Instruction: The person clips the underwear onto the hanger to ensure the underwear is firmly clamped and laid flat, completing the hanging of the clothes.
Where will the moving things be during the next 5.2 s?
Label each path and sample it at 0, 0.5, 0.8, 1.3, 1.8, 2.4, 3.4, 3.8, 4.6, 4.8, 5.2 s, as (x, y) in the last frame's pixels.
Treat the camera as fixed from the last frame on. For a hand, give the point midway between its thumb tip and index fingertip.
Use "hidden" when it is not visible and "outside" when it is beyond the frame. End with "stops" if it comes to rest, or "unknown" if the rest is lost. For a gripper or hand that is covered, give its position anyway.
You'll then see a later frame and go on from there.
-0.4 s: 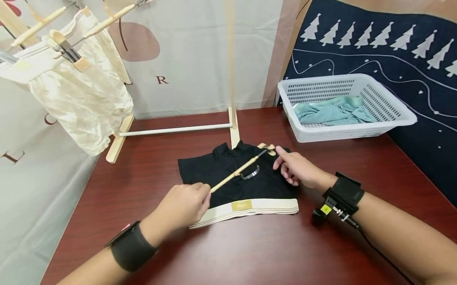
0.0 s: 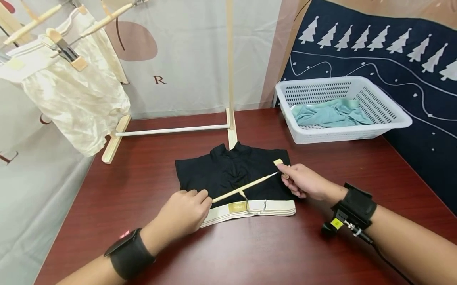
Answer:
black boxer shorts with cream waistband: (233, 180) (233, 180) (233, 180) (235, 178) (234, 171) (234, 170) (233, 169) (234, 170) (235, 190) (235, 190) (231, 184)
wooden clip hanger: (240, 190) (244, 209) (245, 215) (243, 222) (240, 232) (241, 233) (242, 232) (240, 231) (243, 228) (243, 229) (268, 220)
left hand: (204, 207) (211, 228) (215, 232) (245, 210) (292, 203) (287, 199) (289, 198) (295, 200) (265, 182) (238, 191) (196, 223)
right hand: (286, 177) (293, 196) (295, 203) (301, 215) (300, 224) (300, 225) (300, 224) (299, 223) (297, 219) (288, 211) (222, 241)

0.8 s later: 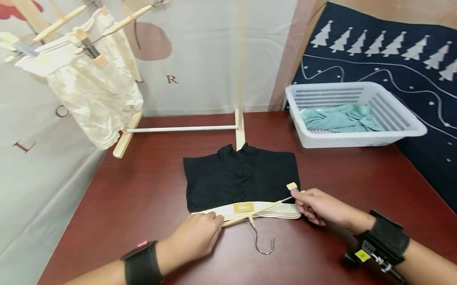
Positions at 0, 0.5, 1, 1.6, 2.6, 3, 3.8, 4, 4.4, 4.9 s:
black boxer shorts with cream waistband: (242, 181) (242, 177) (241, 171) (241, 170) (240, 168) (241, 170) (242, 189) (242, 189) (238, 184) (239, 182)
wooden clip hanger: (250, 215) (248, 222) (245, 232) (245, 233) (246, 231) (244, 230) (248, 228) (248, 228) (273, 221) (273, 220)
left hand: (220, 230) (251, 210) (298, 206) (292, 202) (295, 201) (300, 203) (271, 184) (244, 191) (201, 220) (193, 226)
right hand: (300, 206) (306, 218) (305, 227) (305, 229) (305, 227) (304, 226) (302, 222) (293, 213) (226, 239) (209, 240)

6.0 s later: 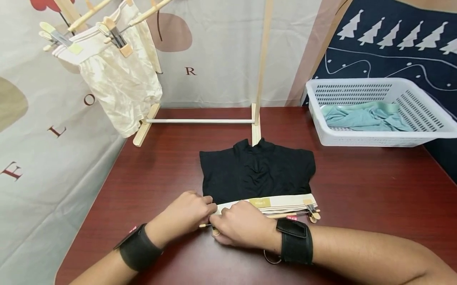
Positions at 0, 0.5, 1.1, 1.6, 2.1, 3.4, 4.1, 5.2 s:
black boxer shorts with cream waistband: (257, 176) (258, 174) (257, 173) (257, 174) (256, 175) (255, 179) (176, 142) hidden
wooden clip hanger: (275, 216) (277, 212) (278, 208) (278, 210) (280, 212) (261, 213) (154, 118) hidden
left hand: (207, 215) (207, 215) (206, 210) (206, 212) (207, 218) (225, 215) (135, 148) unknown
right hand: (221, 229) (218, 220) (220, 214) (220, 215) (223, 217) (261, 54) (262, 54) unknown

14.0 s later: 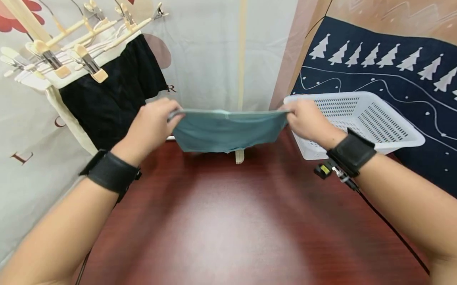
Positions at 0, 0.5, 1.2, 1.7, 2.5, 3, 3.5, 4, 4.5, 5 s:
teal boxer shorts: (230, 130) (234, 173) (234, 187) (233, 191) stops
wooden clip hanger: (129, 32) (129, 32) (129, 32) (129, 32) (129, 31) (123, 18) (147, 70) (201, 144) (235, 183) (244, 199)
left hand: (182, 115) (194, 199) (198, 233) (159, 106) (95, 49) (80, 41) (105, 95) (162, 166) (201, 196) (208, 213)
right hand: (285, 113) (286, 187) (295, 216) (287, 211) (283, 209) (283, 210) (284, 209) (286, 206) (285, 174) (296, 192)

